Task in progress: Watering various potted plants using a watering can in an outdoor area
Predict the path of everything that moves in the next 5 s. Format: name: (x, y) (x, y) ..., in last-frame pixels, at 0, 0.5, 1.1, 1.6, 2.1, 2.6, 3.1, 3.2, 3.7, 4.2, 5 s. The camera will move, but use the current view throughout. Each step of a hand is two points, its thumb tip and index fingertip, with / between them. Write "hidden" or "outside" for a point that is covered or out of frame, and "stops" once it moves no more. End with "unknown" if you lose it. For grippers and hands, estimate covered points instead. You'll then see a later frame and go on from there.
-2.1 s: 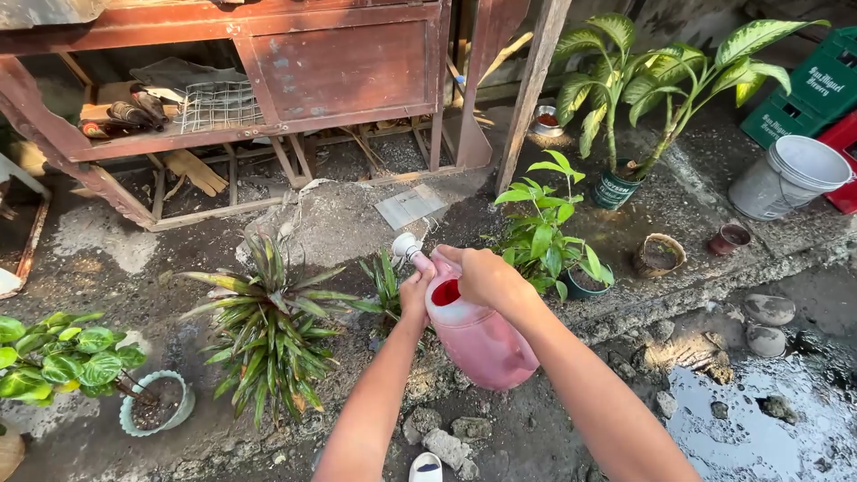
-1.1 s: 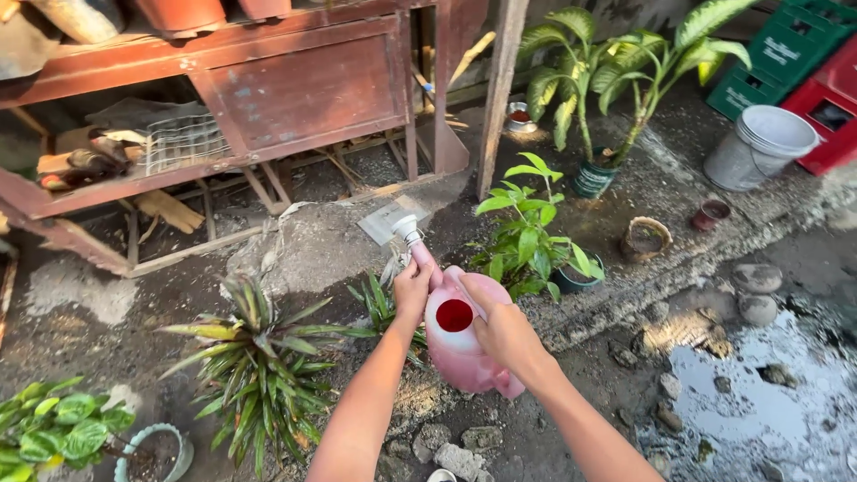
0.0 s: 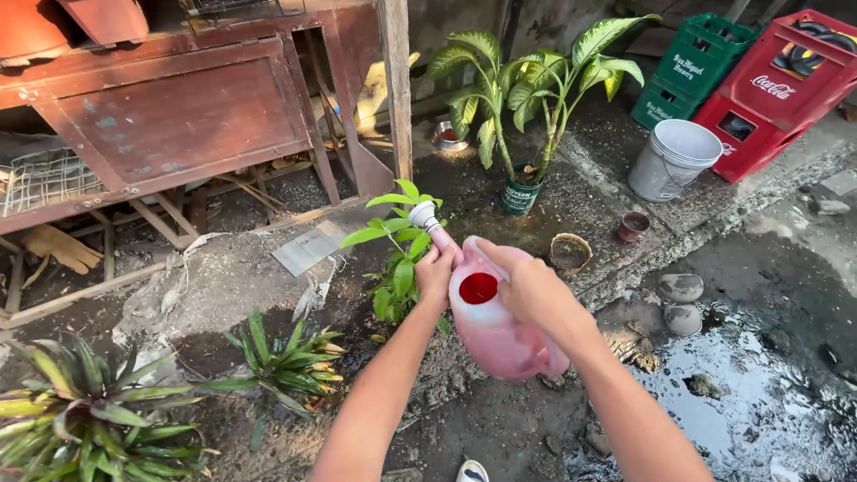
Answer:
pink watering can: (497, 316) (514, 296) (516, 282) (507, 277) (499, 274) (495, 274) (509, 282) (516, 283) (562, 288) (615, 263) (625, 241)
left hand: (453, 248)/(438, 241) (465, 238)/(450, 235) (458, 237)/(449, 235) (455, 230)/(449, 233) (447, 229)/(440, 234) (452, 216)/(437, 214) (484, 214)/(469, 205) (494, 214)/(479, 204) (548, 216)/(531, 203) (598, 205)/(576, 196) (594, 200)/(573, 193)
right hand: (497, 283)/(466, 237) (513, 248)/(480, 214) (509, 229)/(474, 206) (496, 219)/(467, 198) (488, 216)/(459, 194) (503, 230)/(474, 193) (538, 264)/(522, 219) (532, 268)/(524, 219) (583, 279)/(582, 228) (646, 256)/(646, 218) (644, 204)/(628, 170)

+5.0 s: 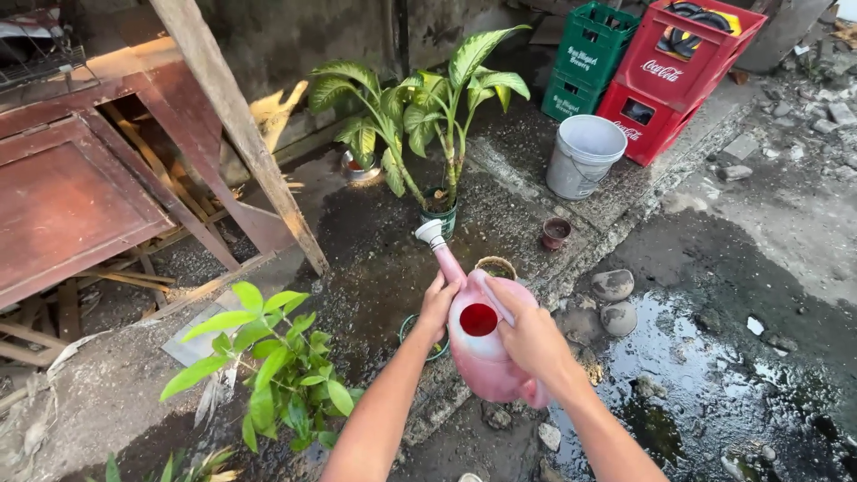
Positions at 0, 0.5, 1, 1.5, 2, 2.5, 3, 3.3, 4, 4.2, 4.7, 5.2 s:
pink watering can: (491, 340) (483, 339) (496, 329) (499, 323) (499, 322) (503, 322) (502, 323) (500, 316) (507, 297) (519, 300) (575, 298) (609, 273)
left hand: (463, 278)/(445, 265) (453, 285)/(439, 273) (458, 287)/(451, 277) (456, 284)/(456, 279) (454, 286)/(457, 284) (459, 286)/(461, 286) (457, 286)/(459, 290) (457, 275)/(460, 276) (476, 238)/(458, 224) (492, 238)/(476, 222) (544, 242)/(526, 225) (570, 220)/(546, 208)
right hand: (485, 323)/(465, 274) (475, 305)/(452, 262) (483, 289)/(455, 256) (487, 282)/(457, 252) (485, 276)/(454, 249) (487, 276)/(456, 250) (485, 277)/(455, 252) (490, 278)/(461, 248) (514, 271)/(498, 226) (535, 280)/(523, 233) (612, 281)/(592, 231) (652, 255)/(628, 210)

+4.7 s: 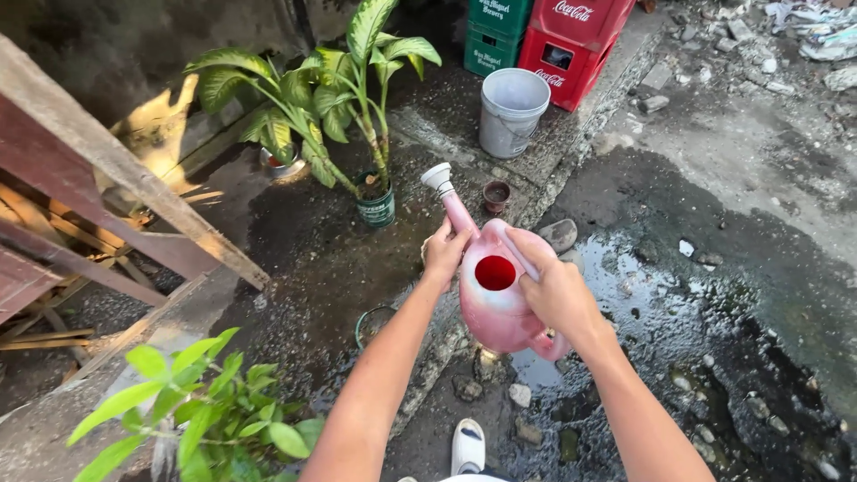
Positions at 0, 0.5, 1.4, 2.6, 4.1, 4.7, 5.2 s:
pink watering can: (505, 291) (536, 256) (535, 196) (510, 124) (526, 135) stops
left hand: (469, 230)/(450, 213) (492, 201)/(469, 190) (497, 167)/(478, 163) (463, 123)/(451, 124) (483, 157)/(474, 162) (481, 161)/(478, 163) (481, 163)/(480, 164)
right hand: (531, 279)/(505, 227) (569, 239)/(540, 193) (555, 163)/(532, 130) (525, 103)/(497, 89) (535, 115)/(507, 117) (525, 116)/(500, 125) (522, 118)/(497, 127)

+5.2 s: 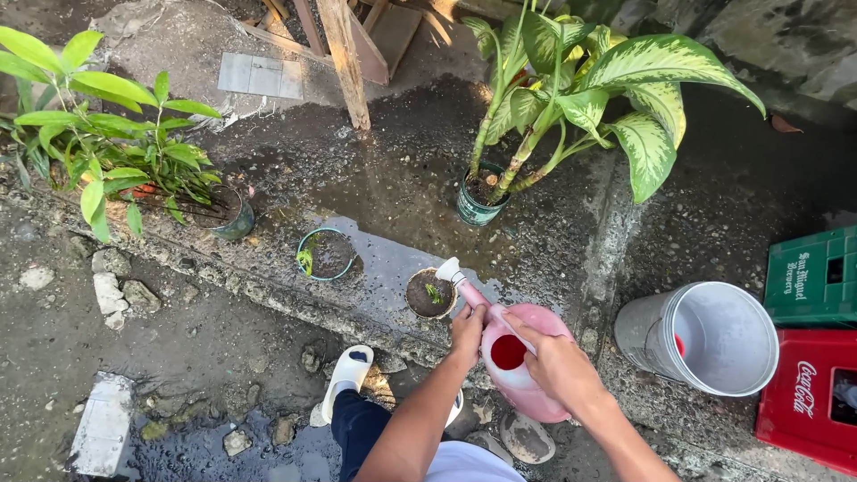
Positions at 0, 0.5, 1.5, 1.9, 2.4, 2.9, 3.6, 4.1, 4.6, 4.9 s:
pink watering can: (524, 361) (528, 363) (633, 457) (656, 481) (659, 472) (692, 388) (720, 234) (722, 145) (709, 110) (701, 104)
left hand: (487, 309)/(490, 308) (490, 303)/(490, 294) (614, 375)/(617, 375) (631, 398)/(634, 396) (645, 383)/(643, 380) (691, 300)/(662, 264) (686, 144)/(670, 122) (666, 86)/(660, 84) (642, 71)/(646, 75) (632, 70)/(637, 80)
right hand: (534, 355)/(506, 318) (533, 365)/(519, 320) (667, 479)/(675, 419) outside/(695, 435) outside/(708, 432) (741, 411)/(753, 342) (841, 188)/(817, 111) (844, 28)/outside outside outside

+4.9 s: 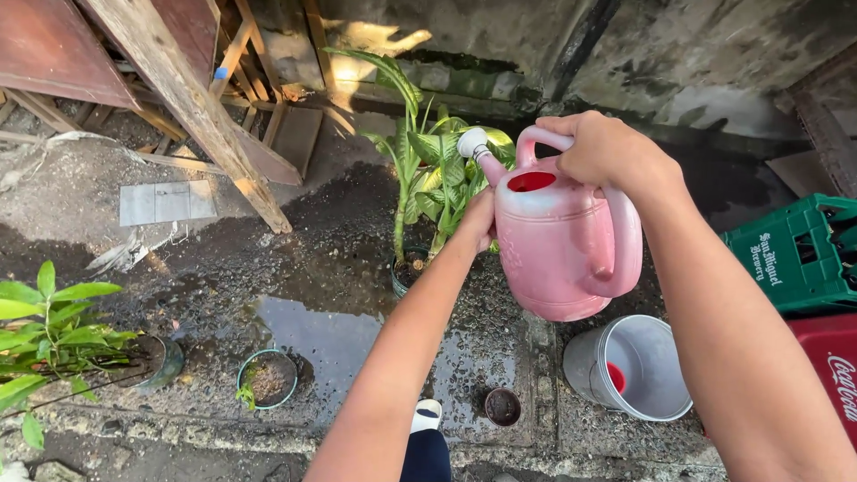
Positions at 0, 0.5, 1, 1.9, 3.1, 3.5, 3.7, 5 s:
pink watering can: (556, 233) (549, 228) (525, 272) (513, 391) (491, 433) (482, 453) (496, 460) outside
left hand: (502, 189)/(509, 193) (500, 176)/(495, 172) (483, 206)/(461, 185) (475, 332)/(448, 295) (450, 377)/(428, 343) (440, 395)/(423, 358) (464, 398)/(449, 359) (654, 473)/(662, 446)
right hand: (570, 160)/(538, 123) (566, 172)/(536, 128) (562, 272)/(544, 212) (559, 421)/(541, 363) (528, 463)/(523, 398) (495, 476)/(501, 457) outside/(517, 475) outside

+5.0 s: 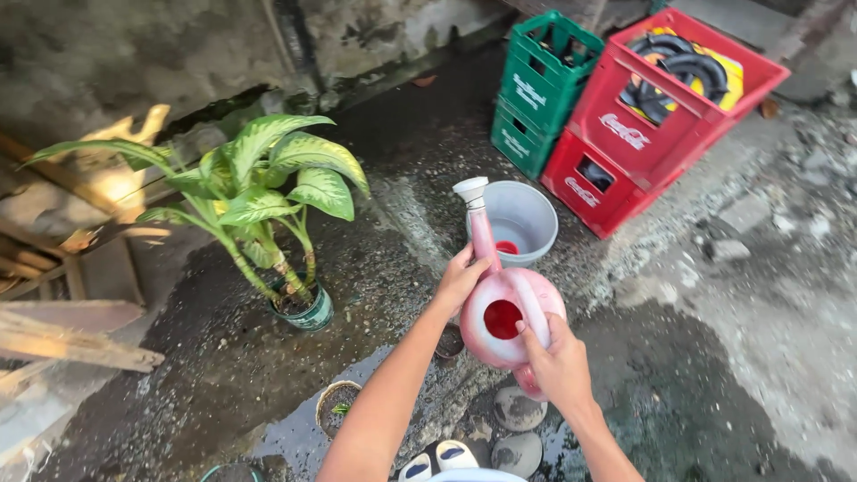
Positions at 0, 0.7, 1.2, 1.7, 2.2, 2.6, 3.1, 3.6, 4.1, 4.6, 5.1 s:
pink watering can: (510, 319) (552, 347) (612, 331) (684, 277) (695, 258) (679, 248) (655, 233) (644, 210) (630, 194) (622, 180) (586, 203)
left hand: (489, 259)/(490, 240) (543, 287)/(542, 268) (599, 278)/(598, 260) (662, 231)/(656, 212) (667, 214)/(657, 196) (658, 205)/(652, 190) (634, 196)/(633, 183) (616, 179)/(616, 173) (600, 176)/(599, 176) (567, 184)/(559, 186) (535, 216)/(520, 214)
right hand: (522, 322)/(527, 328) (568, 351)/(573, 357) (631, 333)/(633, 338) (704, 275)/(705, 283) (728, 254)/(723, 268) (708, 245)/(704, 252) (686, 224)/(682, 232) (667, 199)/(664, 208) (645, 188)/(645, 197) (620, 177)/(620, 185) (592, 200)/(594, 210)

